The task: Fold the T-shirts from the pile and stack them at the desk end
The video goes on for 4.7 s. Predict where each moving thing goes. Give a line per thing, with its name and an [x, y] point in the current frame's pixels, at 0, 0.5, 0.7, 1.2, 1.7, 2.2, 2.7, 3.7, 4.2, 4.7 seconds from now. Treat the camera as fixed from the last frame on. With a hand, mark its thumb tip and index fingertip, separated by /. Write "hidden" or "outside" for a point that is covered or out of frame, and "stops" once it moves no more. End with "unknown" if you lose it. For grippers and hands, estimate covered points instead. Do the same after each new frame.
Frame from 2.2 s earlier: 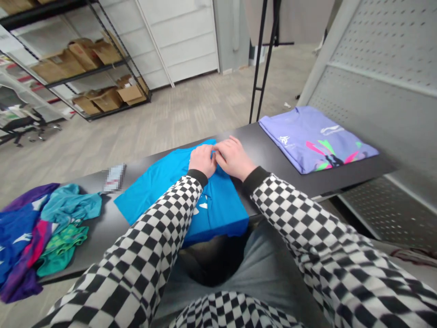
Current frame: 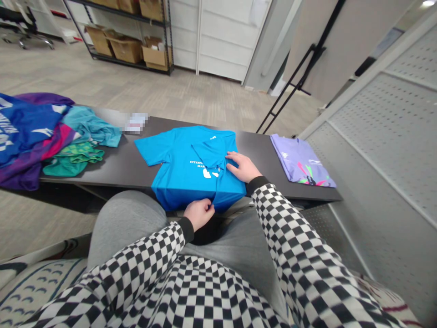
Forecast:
bright blue T-shirt: [197, 168] [196, 168] [196, 168] [197, 171] [197, 169] [195, 168] [197, 167] [202, 168] [214, 176] [210, 174]
left hand: [212, 206]/[209, 212] [210, 212]/[205, 215] [217, 210]/[217, 211] [236, 201]/[236, 195] [233, 202]/[233, 196] [218, 202]/[212, 212] [160, 157]/[162, 164] [196, 123]/[195, 115] [231, 147]/[232, 143] [192, 133]/[197, 130]
right hand: [227, 165]/[224, 157] [228, 165]/[224, 157] [227, 165]/[224, 156] [227, 165]/[224, 156] [227, 165]/[224, 156] [228, 165]/[224, 157] [228, 163]/[225, 155] [235, 156]/[232, 150] [234, 156]/[232, 149] [237, 150]/[234, 150]

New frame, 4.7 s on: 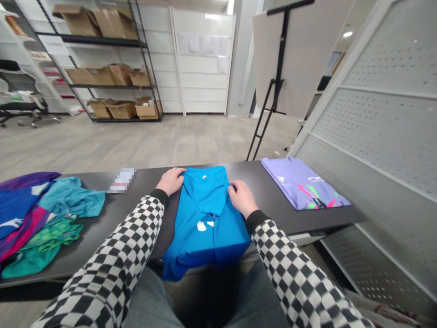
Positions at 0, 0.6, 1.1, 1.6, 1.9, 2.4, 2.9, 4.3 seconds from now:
left hand: [181, 177]/[186, 173] [182, 172]/[182, 173] [182, 171]/[184, 172] [203, 185]/[199, 173] [195, 178]/[192, 169] [197, 182]/[197, 171] [158, 249]/[163, 250] [169, 257]/[169, 254]
right hand: [230, 186]/[227, 186] [232, 188]/[232, 192] [232, 189]/[233, 193] [233, 189]/[233, 192] [233, 189]/[233, 193] [232, 188]/[232, 192] [231, 185]/[231, 190] [183, 280]/[183, 245]

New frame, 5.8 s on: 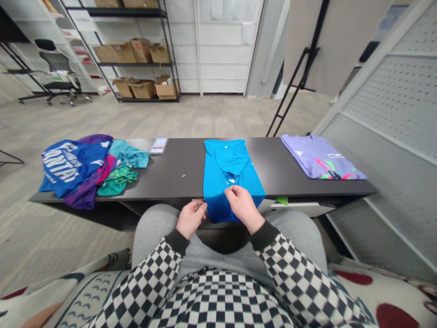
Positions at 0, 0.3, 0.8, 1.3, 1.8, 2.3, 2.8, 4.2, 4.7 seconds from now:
left hand: [209, 202]/[206, 204] [209, 201]/[205, 203] [212, 203]/[209, 208] [209, 199]/[206, 202] [209, 199]/[206, 203] [209, 201]/[206, 203] [209, 204]/[207, 207] [222, 186]/[222, 180] [238, 180]/[238, 170]
right hand: [226, 189]/[229, 198] [228, 191]/[228, 193] [231, 188]/[230, 188] [231, 189]/[230, 189] [234, 187]/[233, 189] [234, 189]/[233, 183] [250, 189]/[247, 188] [235, 196]/[236, 181] [235, 200]/[237, 182]

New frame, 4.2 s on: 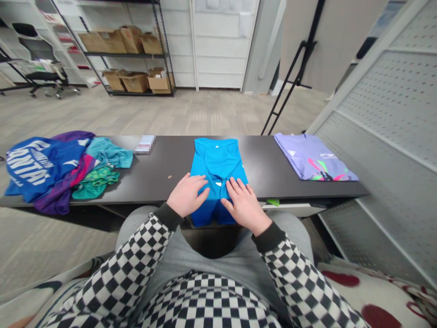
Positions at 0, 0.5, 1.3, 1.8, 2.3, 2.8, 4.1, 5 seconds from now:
left hand: [209, 189]/[210, 181] [228, 182]/[228, 171] [177, 201]/[181, 201] [196, 215]/[194, 217] [194, 215]/[193, 217] [195, 213]/[194, 214] [203, 215]/[199, 211] [207, 229]/[206, 224]
right hand: [223, 199]/[225, 182] [224, 203]/[226, 184] [260, 205]/[260, 210] [233, 216]/[237, 222] [208, 214]/[210, 214] [215, 218]/[215, 219] [214, 208]/[213, 219] [240, 218]/[243, 216]

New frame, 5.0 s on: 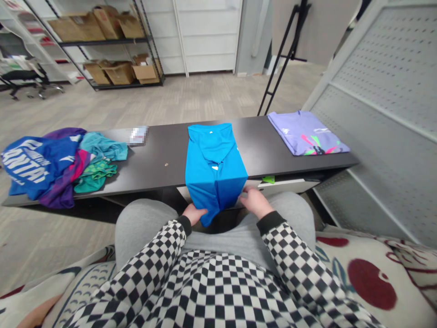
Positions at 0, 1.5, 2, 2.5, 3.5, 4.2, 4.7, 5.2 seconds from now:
bright blue T-shirt: [214, 169] [216, 170] [216, 178] [214, 176] [216, 157] [217, 160] [217, 159] [214, 155]
left hand: [208, 211]/[207, 207] [207, 214]/[203, 210] [195, 214]/[191, 206] [179, 231]/[194, 215] [195, 127]/[202, 128] [196, 126]/[196, 116] [196, 125]/[202, 117] [190, 123]/[189, 118]
right hand: [239, 198]/[241, 197] [231, 215]/[232, 210] [245, 211]/[247, 204] [262, 227]/[250, 208] [233, 124]/[226, 125] [227, 125]/[229, 119] [229, 123]/[227, 118] [222, 126]/[221, 121]

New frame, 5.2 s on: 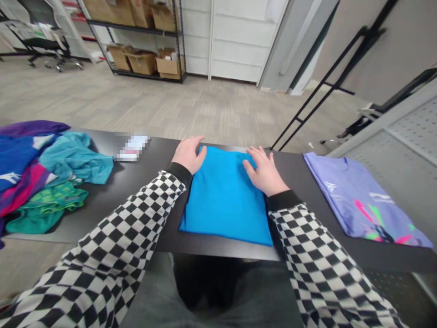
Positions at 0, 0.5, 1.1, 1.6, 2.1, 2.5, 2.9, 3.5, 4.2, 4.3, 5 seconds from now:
bright blue T-shirt: [225, 194] [229, 194] [227, 192] [226, 190] [225, 191] [226, 192] [227, 192] [227, 195] [226, 204] [223, 210] hidden
left hand: [203, 148]/[204, 140] [183, 209]/[181, 218] [176, 222]/[174, 229] [199, 221]/[205, 204] [195, 227]/[201, 209] [196, 227]/[200, 209] [196, 228]/[201, 210] [195, 229]/[200, 211] [185, 250]/[193, 231] [179, 251]/[191, 243] unknown
right hand: [245, 162]/[244, 152] [265, 191]/[258, 187] [264, 199]/[258, 194] [258, 200]/[256, 186] [258, 201]/[255, 187] [258, 201]/[255, 189] [258, 201]/[255, 188] [266, 201]/[259, 191] [259, 256]/[248, 242] [264, 259]/[250, 253] unknown

